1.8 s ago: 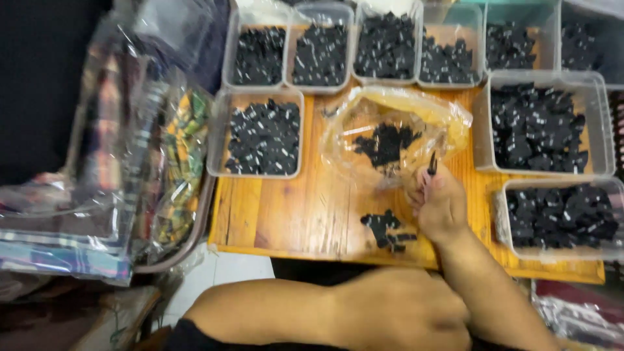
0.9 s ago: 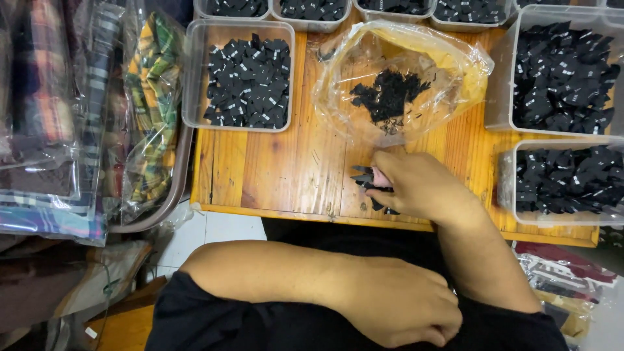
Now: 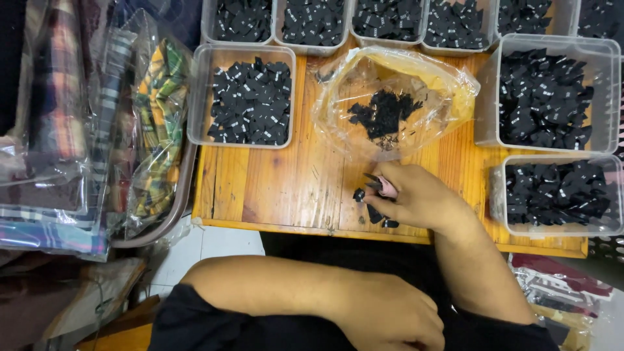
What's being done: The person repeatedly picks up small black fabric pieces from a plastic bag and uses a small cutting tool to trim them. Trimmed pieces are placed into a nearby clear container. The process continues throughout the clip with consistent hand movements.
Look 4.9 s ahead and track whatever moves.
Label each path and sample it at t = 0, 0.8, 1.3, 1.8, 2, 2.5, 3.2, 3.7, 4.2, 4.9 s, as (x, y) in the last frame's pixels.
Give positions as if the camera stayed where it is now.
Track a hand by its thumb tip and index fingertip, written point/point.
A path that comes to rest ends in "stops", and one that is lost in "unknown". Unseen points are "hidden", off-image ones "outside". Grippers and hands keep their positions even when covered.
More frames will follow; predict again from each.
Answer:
pink-handled thread snips: (382, 185) (420, 171) (417, 169) (423, 163) (427, 161) (431, 155) (406, 155) (400, 161) stops
small black fabric label: (359, 195) (379, 202) (379, 196) (374, 180) (378, 176) (384, 143) (397, 139) (390, 144) stops
left hand: outside (386, 260)/(380, 273) (376, 198)/(384, 192) (366, 181)/(368, 174) (375, 178)/(378, 165) (374, 146)/(380, 138) (389, 142)/(392, 136) (384, 146)/(390, 144) stops
right hand: (368, 199)/(374, 189) (387, 204)/(398, 192) (378, 201)/(409, 188) (378, 190)/(410, 180) (379, 183)/(410, 178) (436, 165)/(413, 166) (412, 160)/(395, 164) (395, 170)/(393, 167) stops

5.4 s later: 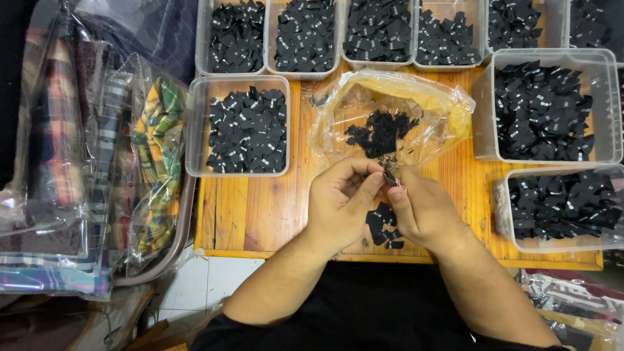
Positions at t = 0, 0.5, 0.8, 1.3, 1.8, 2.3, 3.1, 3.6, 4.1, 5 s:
pink-handled thread snips: (392, 180) (391, 179) (391, 179) (390, 180) (389, 175) (407, 167) (411, 167) (412, 168) (424, 163) (433, 183)
small black fabric label: (383, 174) (382, 173) (382, 173) (383, 175) (381, 171) (377, 164) (370, 155) (372, 161) (373, 162) (390, 169)
left hand: (380, 175)/(383, 170) (381, 174)/(383, 171) (380, 175)/(383, 170) (380, 177)/(384, 170) (379, 174)/(381, 171) (372, 165)/(376, 160) (355, 158)/(371, 142) (373, 165)/(374, 151) (367, 165)/(366, 157) (389, 172)/(391, 162)
right hand: (391, 187)/(388, 189) (391, 186)/(389, 191) (393, 187)/(391, 191) (390, 186)/(388, 190) (391, 183)/(389, 191) (420, 165)/(406, 195) (420, 168)/(406, 195) (421, 170)/(407, 194) (432, 168)/(413, 190) (398, 175)/(400, 161)

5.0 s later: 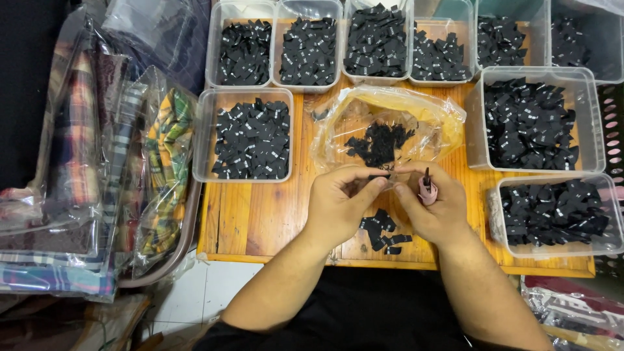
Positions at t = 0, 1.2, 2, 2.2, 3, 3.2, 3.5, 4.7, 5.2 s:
pink-handled thread snips: (427, 188) (419, 187) (429, 181) (431, 180) (398, 183) (392, 183) stops
right hand: (395, 181)/(396, 168) (387, 187)/(388, 183) (393, 181)/(396, 177) (397, 181)/(399, 176) (396, 190)/(389, 189) (389, 189)/(383, 187) (387, 188)/(382, 188) (392, 184)/(379, 193) (393, 186)/(382, 194)

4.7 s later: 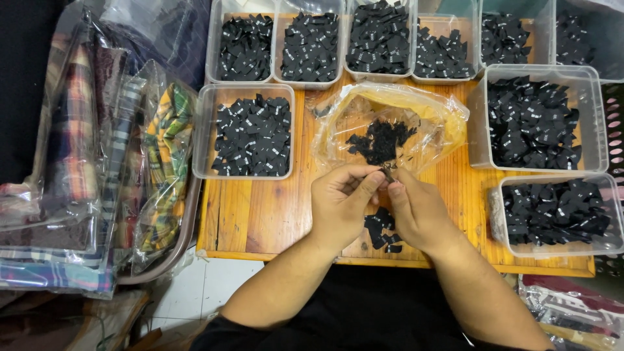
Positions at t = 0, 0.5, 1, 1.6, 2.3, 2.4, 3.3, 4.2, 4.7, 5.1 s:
pink-handled thread snips: (391, 177) (393, 178) (392, 180) (391, 181) (390, 181) (390, 181) (392, 182) (392, 179) (417, 172) (413, 172)
small black fabric label: (383, 171) (382, 170) (381, 171) (381, 173) (381, 174) (381, 174) (383, 176) (384, 175) (372, 163) (365, 158)
left hand: (382, 173)/(383, 169) (382, 174)/(381, 169) (382, 170)/(380, 166) (382, 173)/(381, 168) (380, 174)/(379, 168) (382, 174)/(381, 168) (383, 177)/(382, 172) (384, 176)/(385, 171) (357, 162)/(375, 156) (362, 165)/(366, 152)
right hand: (395, 182)/(382, 191) (396, 184)/(384, 192) (393, 186)/(383, 188) (393, 185)/(382, 192) (392, 186)/(386, 194) (391, 187)/(386, 193) (395, 187)/(389, 191) (396, 185)/(391, 197) (426, 179)/(404, 188) (395, 179)/(410, 167)

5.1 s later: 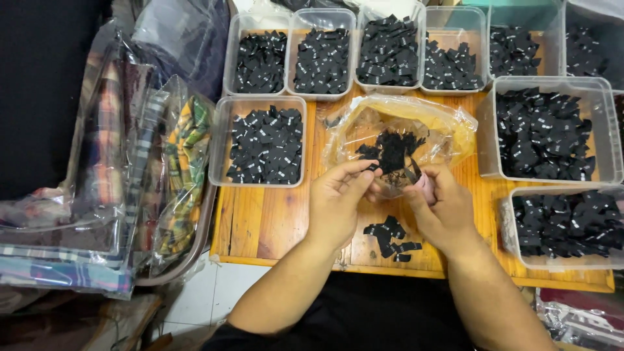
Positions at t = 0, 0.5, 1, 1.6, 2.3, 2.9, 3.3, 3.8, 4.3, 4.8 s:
pink-handled thread snips: (421, 181) (422, 178) (424, 177) (438, 174) (431, 186) (431, 184) (430, 184) (428, 196) (433, 200) (436, 196)
small black fabric label: (373, 168) (349, 116) hidden hidden hidden hidden hidden hidden hidden hidden
small black fabric label: (370, 230) (370, 230) (370, 230) (370, 230) (372, 229) (375, 228) (377, 226) (380, 210) (397, 202) (403, 190)
left hand: (370, 174)/(374, 162) (346, 128)/(348, 110) (317, 92)/(320, 80) (371, 212)/(377, 202) (368, 229)/(371, 224) (373, 220)/(382, 221) (372, 220)/(377, 221) (379, 217)/(377, 215) (392, 208)/(395, 202) (399, 196)/(403, 186)
right hand: (404, 189)/(418, 177) (407, 181)/(423, 165) (411, 181)/(426, 147) (430, 182)/(426, 173) (425, 190)/(417, 175) (424, 190)/(416, 176) (425, 191)/(415, 176) (403, 198)/(402, 190) (404, 206)/(401, 202) (410, 198)/(406, 188)

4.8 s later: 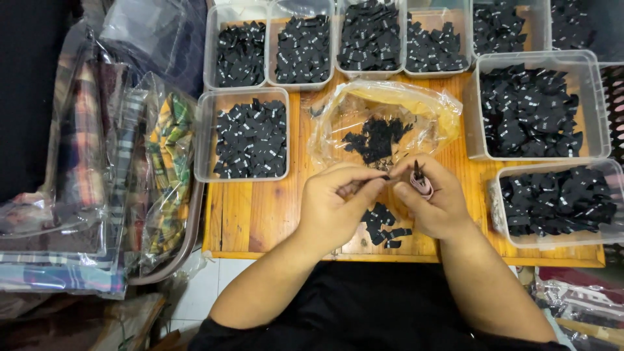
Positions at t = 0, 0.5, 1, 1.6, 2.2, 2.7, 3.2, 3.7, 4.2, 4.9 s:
pink-handled thread snips: (420, 180) (397, 178) (394, 179) (392, 179) (392, 180) (391, 179) (390, 179) (390, 176) stops
small black fabric label: (386, 176) (374, 161) stops
left hand: (381, 183)/(384, 172) (370, 165)/(372, 156) (370, 164)/(374, 159) stops
right hand: (394, 184)/(390, 174) (396, 185)/(379, 187) (396, 187)/(382, 191) (394, 185)/(382, 189) (394, 183)/(381, 188) (394, 183)/(383, 189) (394, 185)/(382, 191) (393, 182)/(382, 188) (391, 178)/(385, 192) (388, 177)/(378, 185)

